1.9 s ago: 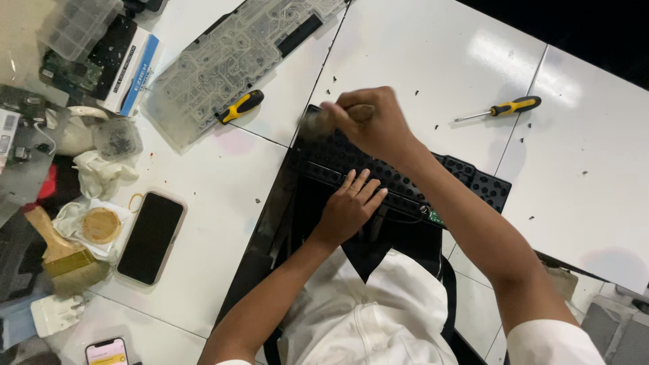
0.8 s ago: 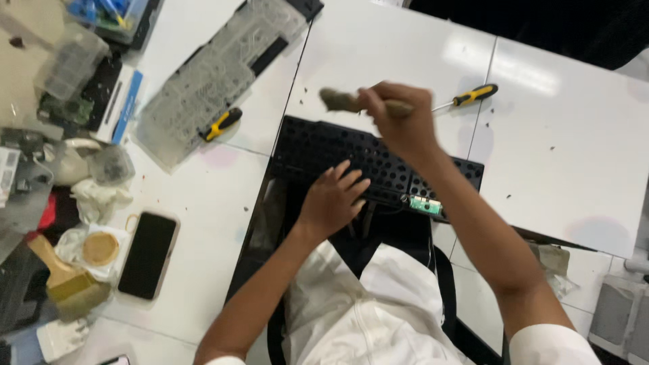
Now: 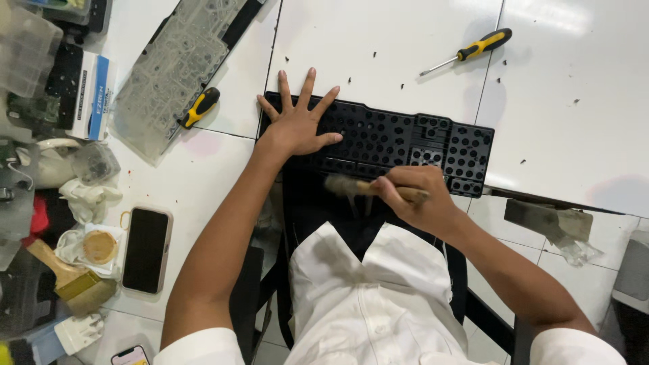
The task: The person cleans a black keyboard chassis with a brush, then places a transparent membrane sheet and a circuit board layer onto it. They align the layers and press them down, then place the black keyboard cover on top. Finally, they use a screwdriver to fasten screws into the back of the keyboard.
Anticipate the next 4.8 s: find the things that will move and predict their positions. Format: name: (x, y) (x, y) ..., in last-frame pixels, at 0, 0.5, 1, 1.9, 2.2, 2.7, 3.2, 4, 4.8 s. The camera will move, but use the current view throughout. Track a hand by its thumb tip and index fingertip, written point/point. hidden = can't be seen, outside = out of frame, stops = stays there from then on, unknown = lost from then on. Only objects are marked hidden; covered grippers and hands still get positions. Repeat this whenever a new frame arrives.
wooden-handled paintbrush with dark bristles: (373, 188) (399, 190) (423, 181) (486, 183) (518, 169) (529, 133) (507, 129) (548, 127) outside
left hand: (342, 136)/(336, 88) (341, 137)/(336, 90) (339, 137)/(333, 91) (423, 139)/(437, 115) (423, 140)/(436, 116) (424, 138)/(437, 115) (424, 139)/(427, 103) (424, 142)/(426, 107) (388, 129)/(381, 85)
right hand: (377, 180)/(380, 197) (401, 186)/(407, 202) (425, 172)/(435, 190) (481, 180)/(488, 204) (512, 166)/(509, 191) (528, 114)/(522, 141) (506, 107)/(503, 140) (541, 116)/(540, 139) (632, 117)/(647, 117)

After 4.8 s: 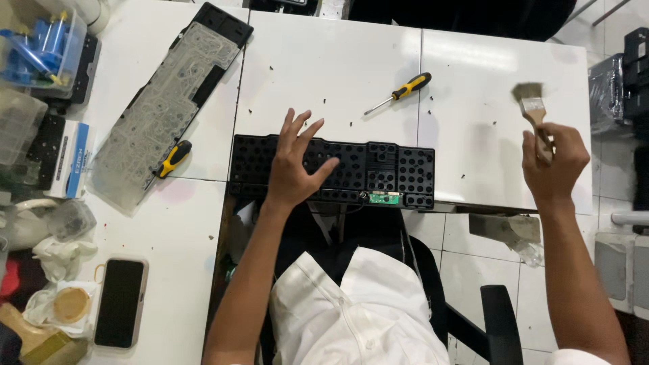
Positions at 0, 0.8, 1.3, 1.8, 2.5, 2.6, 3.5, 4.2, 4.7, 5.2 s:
wooden-handled paintbrush with dark bristles: (535, 120) (506, 146) (523, 155) stops
translucent rubber dome sheet: hidden hidden hidden hidden (171, 81) (148, 122) (244, 157) (285, 140) (361, 179) (433, 118)
clear printed circuit membrane: (162, 117) (162, 117) (162, 117) (158, 104) (145, 111) (132, 112) (178, 158) (218, 130) (190, 113) (150, 96)
left hand: (336, 158)/(323, 123) (254, 194)/(283, 164) (227, 165)/(207, 135) (187, 133)/(143, 93) (138, 104)/(143, 100) (131, 97)/(131, 109) (181, 157)/(185, 134) (188, 150)/(194, 114) (156, 119)/(145, 105) (158, 100)/(166, 96)
right hand: (529, 130)/(539, 128) (510, 171)/(520, 153) (515, 170)/(538, 155) (466, 143)/(483, 121) (319, 124)/(318, 104) (306, 126)/(307, 94) (310, 149)/(304, 162) (354, 128)/(357, 90) (468, 116)/(447, 61) (469, 83)/(462, 34)

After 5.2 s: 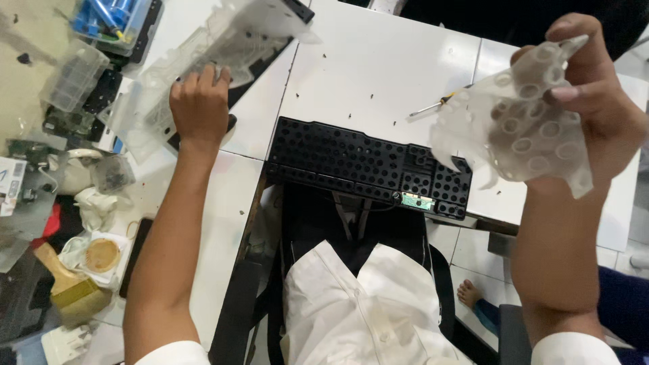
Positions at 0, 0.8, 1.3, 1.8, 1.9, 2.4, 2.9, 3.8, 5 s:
translucent rubber dome sheet: (512, 127) (481, 160) (379, 164) (371, 168) (372, 167) (370, 167) stops
clear printed circuit membrane: (208, 69) (228, 96) stops
left hand: (216, 73)/(224, 70) (358, 161)/(368, 152) (292, 123)/(286, 137) (288, 133)/(278, 134) (286, 132)/(276, 133) (285, 135)/(275, 133) (451, 212)/(459, 192) (448, 214)/(457, 206) (449, 219)/(454, 199)
right hand: (563, 95)/(563, 46) outside (478, 171)/(489, 156) (460, 176)/(477, 159) (464, 171)/(482, 157) (458, 177)/(477, 163) (468, 188)/(478, 181) (461, 205)/(473, 201) (461, 198)/(463, 188)

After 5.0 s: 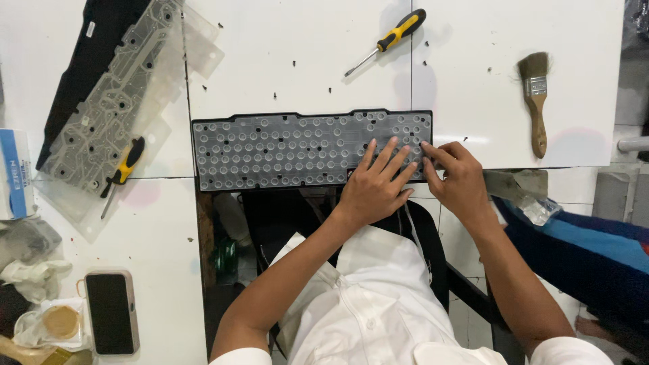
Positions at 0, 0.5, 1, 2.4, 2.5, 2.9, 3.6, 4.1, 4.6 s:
left hand: (414, 187)/(415, 164) (270, 163)/(263, 140) (267, 162)/(255, 140) (267, 144)/(241, 109) (258, 142)/(237, 108) (256, 147)/(232, 112) (260, 161)/(261, 153) (206, 147)/(204, 137) (197, 143)/(190, 126)
right hand: (424, 159)/(424, 147) (364, 154)/(364, 123) (301, 178)/(290, 139) (272, 175)/(264, 130) (266, 172)/(258, 123) (267, 174)/(258, 130) (278, 165)/(266, 152) (280, 166)/(262, 145) (273, 169)/(258, 145)

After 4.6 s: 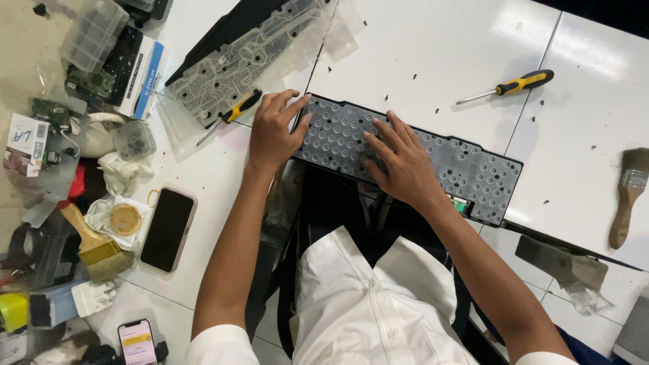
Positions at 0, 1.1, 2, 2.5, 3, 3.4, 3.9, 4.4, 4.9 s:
left hand: (309, 114)/(310, 98) (303, 130)/(304, 104) (326, 161)/(330, 155) (368, 172)/(372, 138) (395, 148)/(395, 109) (397, 151)/(397, 112) (387, 135)/(387, 98) (356, 124)/(357, 91) (359, 122)/(360, 89)
right hand: (364, 161)/(362, 134) (371, 162)/(370, 137) (376, 168)/(365, 162) (380, 171)/(391, 132) (414, 161)/(431, 121) (417, 163)/(435, 124) (444, 162)/(463, 122) (452, 169)/(481, 129) (474, 169)/(501, 132)

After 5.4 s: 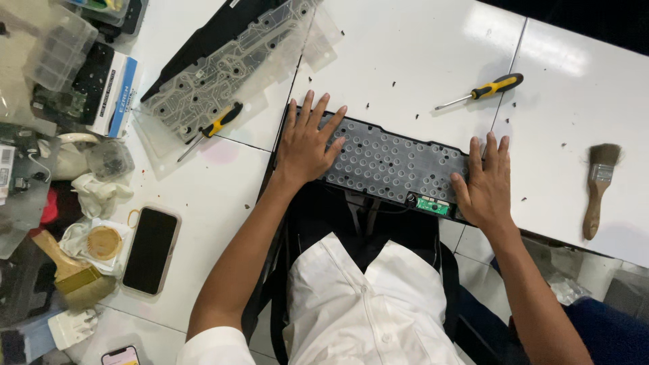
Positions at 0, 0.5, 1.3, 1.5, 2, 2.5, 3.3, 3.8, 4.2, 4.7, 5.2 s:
clear printed circuit membrane: (233, 76) (231, 82) (237, 76) (251, 49) (462, 155) (428, 174) (391, 168) (389, 167) (388, 166) (395, 168) (390, 165)
left hand: (345, 139)/(346, 108) (274, 86)/(235, 24) (254, 44)/(266, 37) (262, 5)/outside (432, 111)/(433, 101) (323, 153)/(313, 149) (300, 130)/(288, 119) (296, 130)/(285, 123) (294, 131)/(283, 122) (327, 133)/(326, 113) (425, 196)/(436, 172)
right hand: (451, 175)/(472, 140) (481, 179)/(493, 150) (481, 178)/(498, 157) (487, 177)/(504, 157) (518, 155)/(515, 132) (536, 180)/(528, 184) (485, 188)/(488, 196) (483, 180)/(488, 188) (480, 182)/(488, 189) (482, 182)/(495, 176) (478, 188)/(476, 181)

